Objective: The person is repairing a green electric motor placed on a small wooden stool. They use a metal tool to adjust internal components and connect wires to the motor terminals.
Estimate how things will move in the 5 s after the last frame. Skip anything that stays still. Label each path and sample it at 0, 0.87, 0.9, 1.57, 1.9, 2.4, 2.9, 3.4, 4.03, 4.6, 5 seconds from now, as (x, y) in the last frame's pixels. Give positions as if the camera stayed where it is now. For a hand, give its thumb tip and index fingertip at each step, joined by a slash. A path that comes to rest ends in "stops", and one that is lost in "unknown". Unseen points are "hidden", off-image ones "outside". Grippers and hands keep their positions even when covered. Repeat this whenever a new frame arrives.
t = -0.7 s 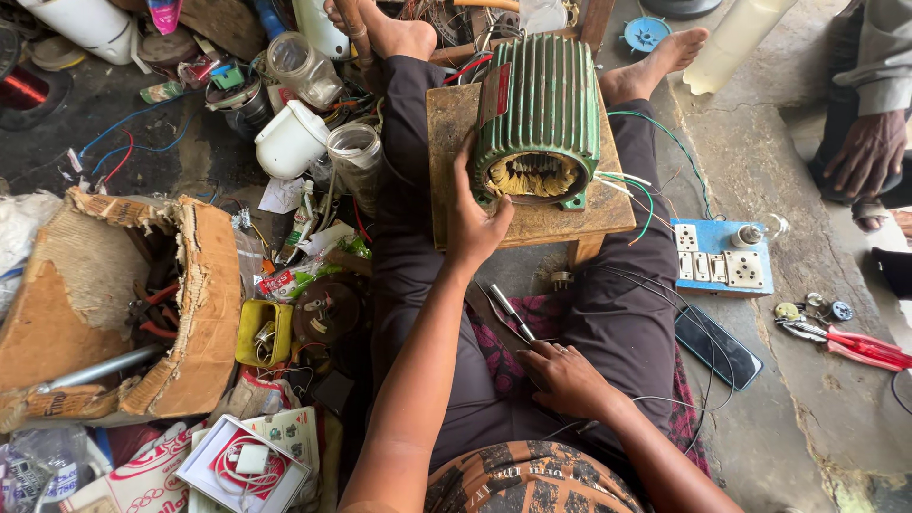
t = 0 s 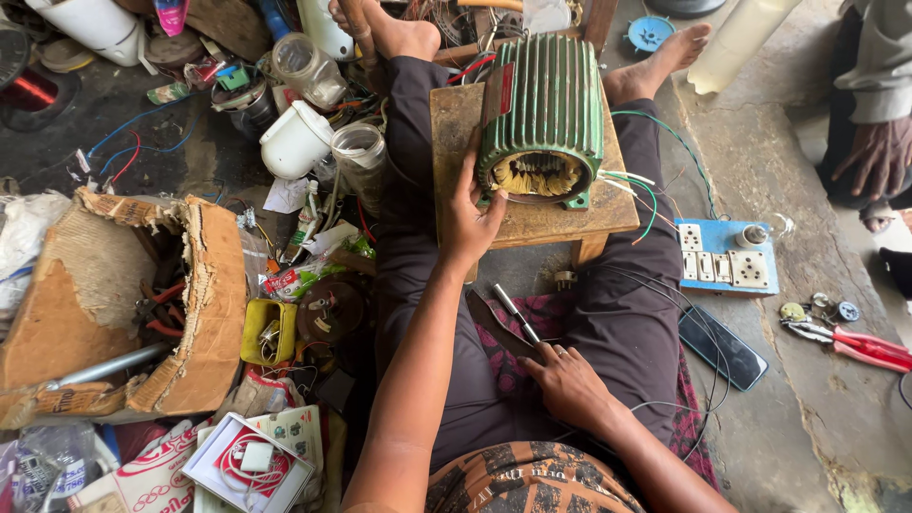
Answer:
green ribbed electric motor: (540, 117) (532, 115) (531, 115) (523, 120) (518, 124) (524, 121) (529, 121) (543, 117) (542, 110) (528, 89) (532, 82)
flat dark metal strip: (502, 328) (505, 342) (506, 342) (506, 348) (506, 348) (506, 348) (494, 336) (494, 334) stops
black smartphone: (720, 348) (720, 348) (720, 348) (702, 332) (690, 324) (717, 344) stops
left hand: (503, 190)/(475, 132) (530, 176)/(484, 140) (525, 175)/(485, 142) (510, 177)/(470, 144) (509, 173)/(472, 151) (500, 177)/(471, 145) (495, 181)/(472, 152) (509, 177)/(475, 137) (515, 145)/(485, 91) (481, 104)/(468, 69) (552, 135)/(539, 123)
right hand: (546, 384)/(521, 354) (522, 367)/(517, 332) (524, 367)/(520, 333) (698, 345)/(731, 309) (679, 345)/(716, 313) (532, 344)/(539, 307) (507, 360)/(504, 321) (499, 352)/(498, 320) (501, 349)/(501, 329) stops

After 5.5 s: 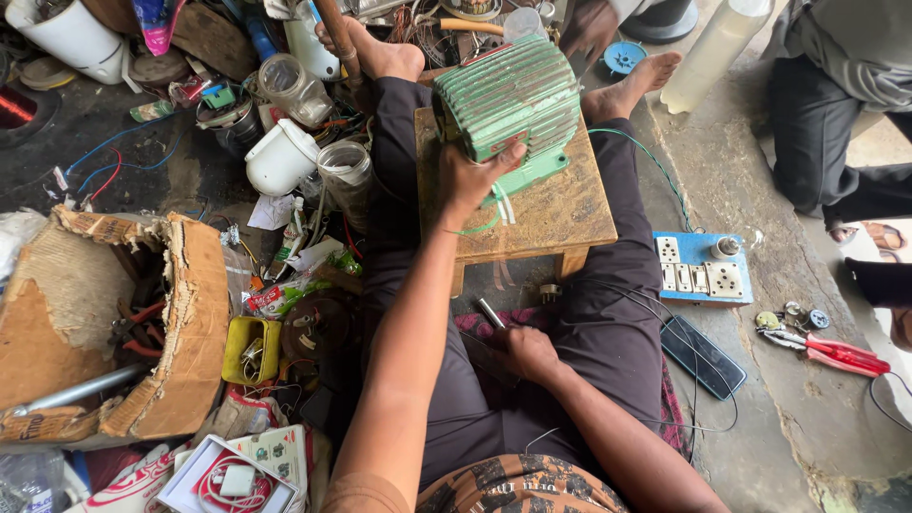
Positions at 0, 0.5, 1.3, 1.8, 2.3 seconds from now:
green ribbed electric motor: (509, 108) (512, 111) (513, 132) stops
white plug with thin black wires: (550, 291) (550, 291) (600, 295) (561, 303) (528, 288)
left hand: (521, 146)/(517, 135) (505, 148)/(493, 140) (477, 216)/(479, 203) (476, 365)/(485, 356) (486, 329)/(494, 341)
right hand: (493, 353)/(497, 340) (572, 341)/(596, 308) (715, 315)/(706, 318) (498, 369)/(508, 337) (493, 367)/(494, 339)

